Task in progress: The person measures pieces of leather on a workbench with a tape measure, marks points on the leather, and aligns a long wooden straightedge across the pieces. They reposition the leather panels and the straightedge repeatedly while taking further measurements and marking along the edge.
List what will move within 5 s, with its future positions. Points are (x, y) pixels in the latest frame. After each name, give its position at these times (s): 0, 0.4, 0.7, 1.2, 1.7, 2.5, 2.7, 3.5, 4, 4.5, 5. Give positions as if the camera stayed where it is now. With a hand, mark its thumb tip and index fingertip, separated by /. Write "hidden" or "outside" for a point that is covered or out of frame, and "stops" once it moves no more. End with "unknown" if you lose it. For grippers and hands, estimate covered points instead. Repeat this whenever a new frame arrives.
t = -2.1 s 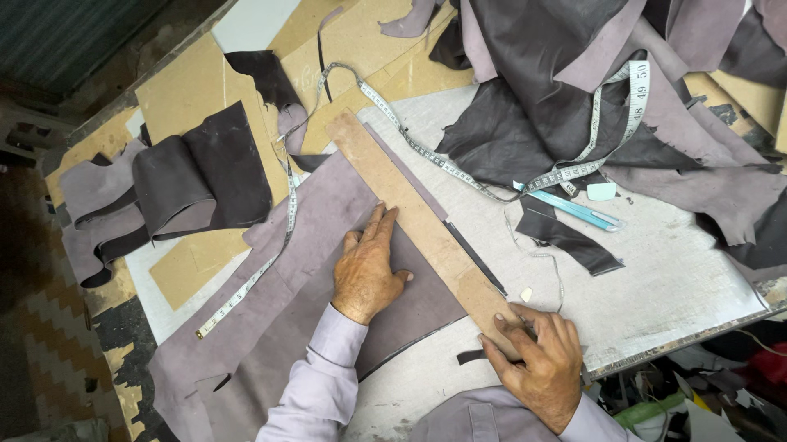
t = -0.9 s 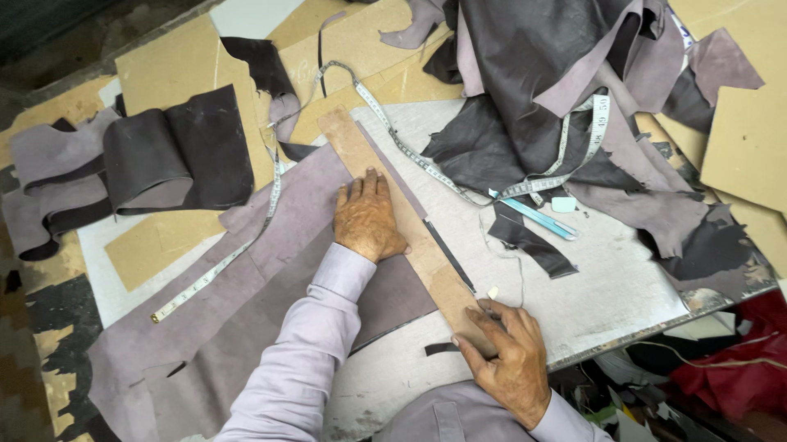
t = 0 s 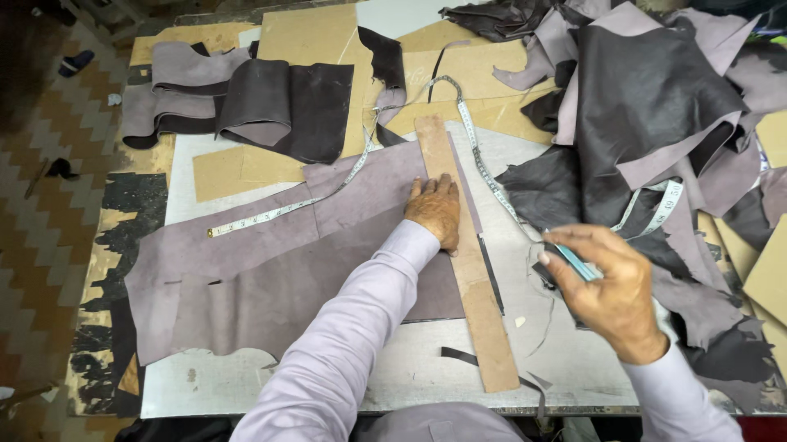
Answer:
white tape measure: (443, 79) (365, 139) (348, 164) (358, 132) (330, 181) (308, 186) (301, 178) (377, 166) stops
left hand: (455, 253)/(452, 181) (343, 188)/(333, 172) (321, 169)/(321, 161) (194, 224)/(211, 210) (174, 245)/(173, 235) (152, 245)/(110, 247) (152, 243)/(106, 248) (165, 232)/(160, 233) (157, 234)/(155, 235) stops
right hand: (543, 260)/(551, 239) (454, 182)/(448, 160) (350, 179)/(335, 156) (412, 127)/(403, 119) (396, 164)/(397, 158) (389, 153)/(380, 145) (385, 144)/(381, 139) (459, 135)/(466, 137) stops

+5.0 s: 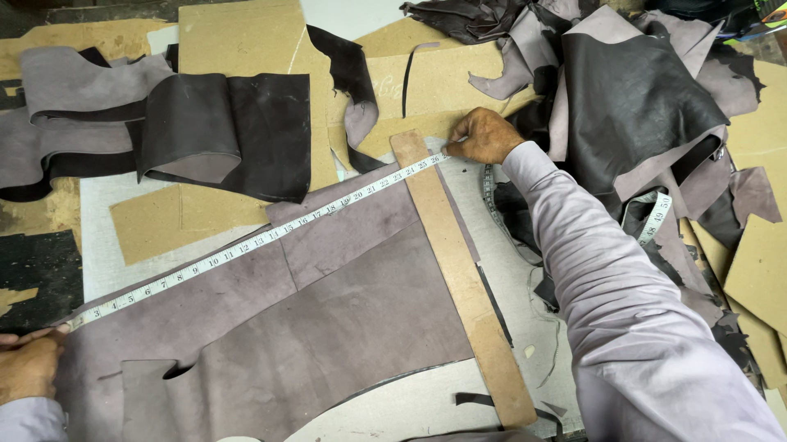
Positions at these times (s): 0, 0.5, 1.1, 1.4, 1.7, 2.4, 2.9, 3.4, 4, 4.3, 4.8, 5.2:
white tape measure: (359, 194) (359, 195) (352, 198) (359, 194) (360, 193) (413, 133) stops
blue utility knife: (568, 275) (568, 275) (568, 275) (568, 275) (568, 275) (568, 275) (558, 269) (583, 257) (487, 179) (500, 330) (511, 308) (453, 184)
left hand: (63, 307)/(69, 311) (92, 309)/(79, 315) (51, 322)/(14, 325) (55, 317)/(12, 326) (58, 316)/(12, 324) (257, 321)/(243, 304) (452, 244)/(441, 199) (446, 248)/(417, 163) stops
right hand: (437, 154)/(444, 146) (436, 156)/(443, 150) (434, 155)/(440, 144) (434, 155)/(441, 151) (435, 156)/(439, 152) (553, 325)/(558, 310) (573, 297)/(575, 277) (556, 277)/(568, 246) (471, 186)/(477, 174) (474, 339)/(488, 305) (502, 302)/(504, 273) (453, 192)/(455, 165)

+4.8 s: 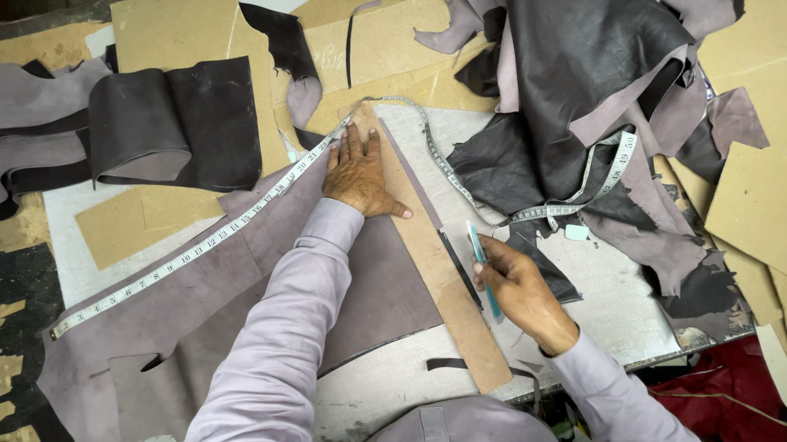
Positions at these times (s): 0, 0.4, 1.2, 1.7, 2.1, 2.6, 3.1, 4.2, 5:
blue utility knife: (483, 270) (409, 149) (415, 179) (418, 196) (454, 262) (464, 279) (493, 339) (503, 328) (479, 361)
left hand: (411, 218)/(371, 126) (410, 220)/(372, 128) (409, 225)/(372, 129) (409, 224)/(370, 129) (412, 220)/(371, 133) (444, 283)/(398, 187) (444, 283)/(398, 188) (401, 268)/(394, 204) (387, 281)/(378, 235)
right hand: (470, 265)/(472, 235) (406, 158)/(404, 129) (381, 144)/(382, 140) (419, 202)/(410, 180) (452, 263)/(446, 243) (461, 281)/(455, 259) (486, 334)/(484, 312) (473, 344)/(507, 307) (453, 388)/(477, 347)

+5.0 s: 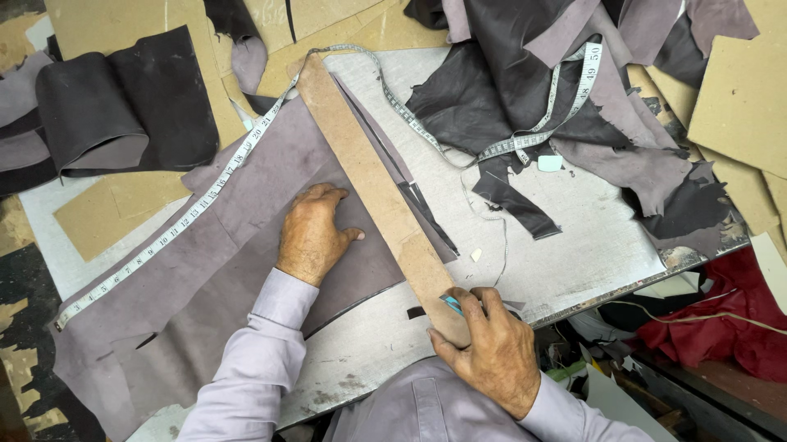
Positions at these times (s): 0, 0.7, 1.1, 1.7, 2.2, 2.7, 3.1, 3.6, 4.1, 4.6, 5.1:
left hand: (361, 238)/(346, 193) (359, 239)/(346, 162) (358, 240)/(350, 163) (359, 241)/(348, 163) (360, 240)/(344, 162) stops
right hand: (434, 333)/(454, 291) (438, 323)/(451, 280) (438, 323)/(451, 283) (437, 324)/(452, 286) (432, 328)/(446, 288) stops

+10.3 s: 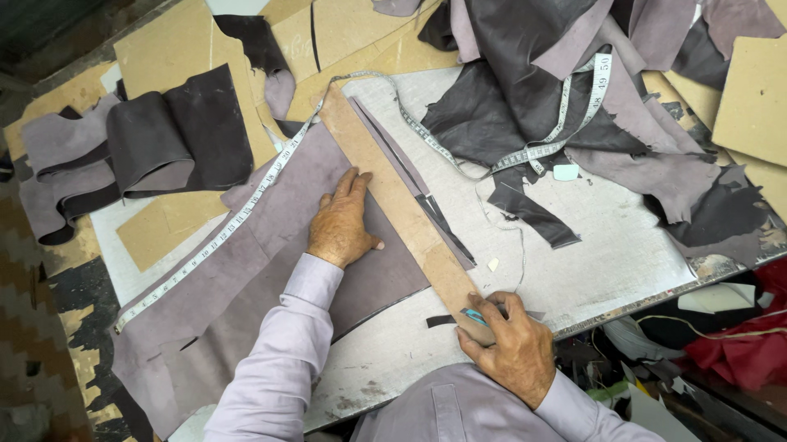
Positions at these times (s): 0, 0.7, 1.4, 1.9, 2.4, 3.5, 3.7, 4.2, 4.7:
blue utility knife: (473, 316) (475, 320) (472, 329) (468, 333) (470, 326) stops

